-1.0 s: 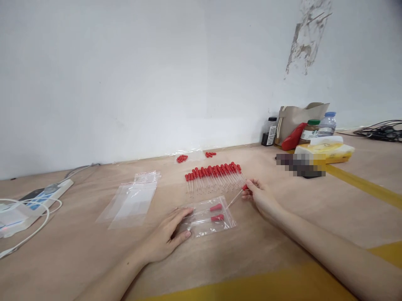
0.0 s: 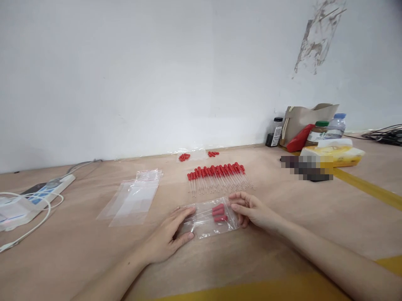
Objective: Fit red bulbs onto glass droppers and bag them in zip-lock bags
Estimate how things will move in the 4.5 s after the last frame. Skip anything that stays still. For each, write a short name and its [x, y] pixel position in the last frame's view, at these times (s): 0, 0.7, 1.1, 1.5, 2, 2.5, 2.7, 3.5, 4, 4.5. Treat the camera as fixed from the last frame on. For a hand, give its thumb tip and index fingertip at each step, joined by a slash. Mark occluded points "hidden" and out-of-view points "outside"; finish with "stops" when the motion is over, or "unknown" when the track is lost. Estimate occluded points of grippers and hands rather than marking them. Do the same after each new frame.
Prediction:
glass dropper with red bulb: hidden [220, 170] [216, 165] [247, 187] [236, 201] [226, 208] [220, 212] [209, 216] hidden hidden
left hand: [191, 233]/[196, 209] [192, 235]/[202, 219] [191, 235]/[201, 221] [191, 232]/[201, 219] [191, 233]/[201, 219] [192, 233]/[201, 219] [192, 233]/[201, 219] [192, 233]/[196, 231] [191, 233]/[197, 226] [191, 234]/[200, 225]
right hand: [230, 205]/[229, 200] [216, 167]/[217, 168] [213, 160]/[213, 162] [252, 168]/[253, 173] [244, 186]/[245, 190] [236, 200]/[238, 201] [229, 207]/[230, 206] [229, 208]/[225, 199] [222, 167]/[225, 169] [217, 163]/[220, 165]

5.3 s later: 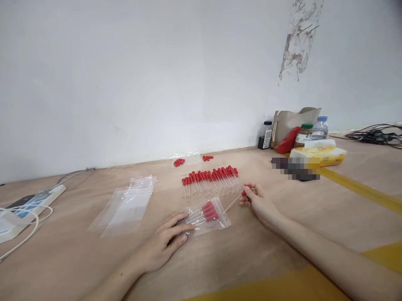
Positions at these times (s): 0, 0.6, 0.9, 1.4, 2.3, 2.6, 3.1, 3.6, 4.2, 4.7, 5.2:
clear zip-lock bag: [206, 217] [204, 217] [204, 218] [207, 221] [240, 181] [254, 168] [249, 173] stops
clear zip-lock bag: hidden hidden hidden hidden hidden [132, 207] [133, 202] [141, 196] [193, 220] stops
glass dropper with red bulb: [236, 201] [222, 216] [212, 221] [207, 226] hidden hidden hidden hidden hidden hidden hidden
glass dropper with red bulb: hidden hidden hidden hidden hidden hidden hidden [233, 173] [238, 171] [230, 198] [223, 204]
left hand: [186, 237]/[195, 229] [186, 238]/[194, 218] [187, 239]/[194, 218] [186, 240]/[193, 220] [181, 238]/[188, 218] [181, 238]/[188, 219] [142, 206]/[131, 205] [143, 204]/[146, 197] [186, 240]/[194, 220] [183, 238]/[192, 220] [184, 238]/[192, 217]
right hand: [245, 186]/[246, 184] [230, 212]/[233, 209] [223, 216]/[225, 220] [226, 211]/[229, 211] [257, 174]/[250, 175] [265, 165]/[260, 165] [255, 174]/[260, 173] [228, 166]/[230, 166] [236, 158]/[235, 158] [239, 184]/[241, 187] [233, 191]/[234, 192]

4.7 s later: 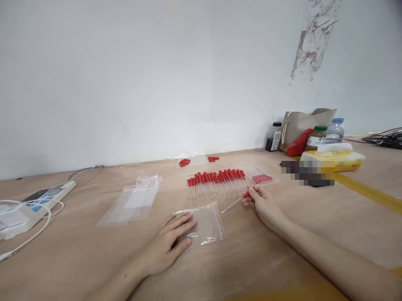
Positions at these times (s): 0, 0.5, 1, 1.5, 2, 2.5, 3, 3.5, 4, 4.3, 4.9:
clear zip-lock bag: [201, 225] [202, 224] [206, 224] [210, 221] [211, 222] stops
glass dropper with red bulb: [237, 201] [230, 207] [212, 222] [212, 228] stops
glass dropper with red bulb: hidden hidden hidden hidden [212, 176] [214, 171] [242, 201] [221, 219] [211, 224] stops
glass dropper with red bulb: hidden hidden hidden hidden hidden hidden hidden hidden hidden [226, 182] [221, 173]
left hand: [188, 240]/[197, 222] [189, 240]/[197, 219] [199, 239]/[205, 219] [191, 237]/[199, 223] [190, 235]/[199, 223] [190, 234]/[199, 226] [191, 233]/[199, 225] [191, 233]/[197, 216] [191, 234]/[199, 222] stops
right hand: [247, 187]/[249, 190] [240, 194]/[241, 195] [225, 224]/[224, 220] [229, 213]/[226, 218] [209, 173]/[208, 175] [214, 161]/[214, 165] [250, 185]/[252, 188] [233, 221]/[231, 215] [233, 208]/[231, 208] [226, 181]/[224, 182] [219, 164]/[220, 166]

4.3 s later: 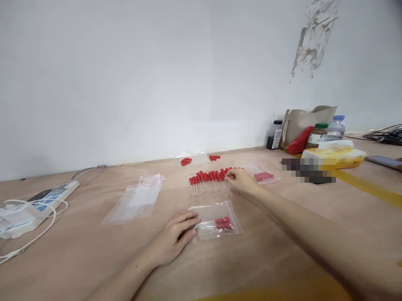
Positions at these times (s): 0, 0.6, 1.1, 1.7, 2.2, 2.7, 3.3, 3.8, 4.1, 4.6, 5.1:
glass dropper with red bulb: [228, 180] [223, 171] [246, 198] [222, 215] [214, 215] [214, 215] [214, 215] [214, 215] [214, 215] hidden hidden
glass dropper with red bulb: hidden hidden hidden hidden hidden [212, 177] [219, 169] [243, 197] [226, 206] [212, 212] [212, 212]
right hand: [227, 178]/[226, 180] [221, 163]/[221, 164] [252, 180]/[254, 183] [232, 213]/[232, 210] [237, 199]/[237, 200] [210, 175]/[210, 172] [216, 159]/[216, 162] [252, 185]/[256, 188] [238, 198]/[241, 198] [232, 203]/[229, 199] [225, 169]/[225, 168]

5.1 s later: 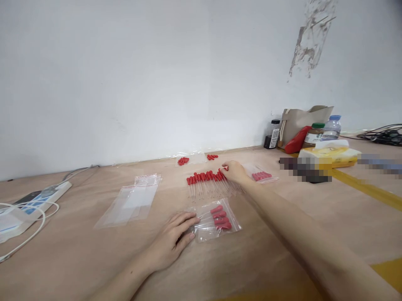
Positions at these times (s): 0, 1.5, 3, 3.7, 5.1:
clear zip-lock bag: [214, 221] [216, 219] [263, 172] stops
glass dropper with red bulb: [226, 171] [225, 207] hidden hidden hidden
left hand: [193, 234]/[201, 220] [192, 232]/[201, 218] [146, 205]/[135, 201] [135, 207]/[137, 212] [138, 206]/[140, 206]
right hand: [223, 169]/[223, 168] [234, 204]/[236, 202] [276, 166]/[274, 165] [255, 178]/[255, 180] [251, 181]/[247, 181]

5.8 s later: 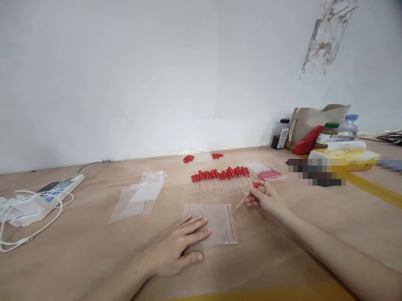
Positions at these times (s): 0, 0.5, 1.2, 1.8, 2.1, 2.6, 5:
clear zip-lock bag: [173, 208] [212, 222] [214, 223] [216, 221] stops
glass dropper with red bulb: [246, 196] [236, 204] [221, 222] [215, 222] stops
glass dropper with red bulb: hidden hidden hidden hidden [233, 181] [228, 177] [215, 219]
right hand: [248, 187]/[254, 183] [240, 197]/[245, 195] [234, 218]/[234, 204] [236, 207]/[232, 200] [233, 182]/[234, 185] [230, 176]/[233, 180] [240, 184]/[242, 171]

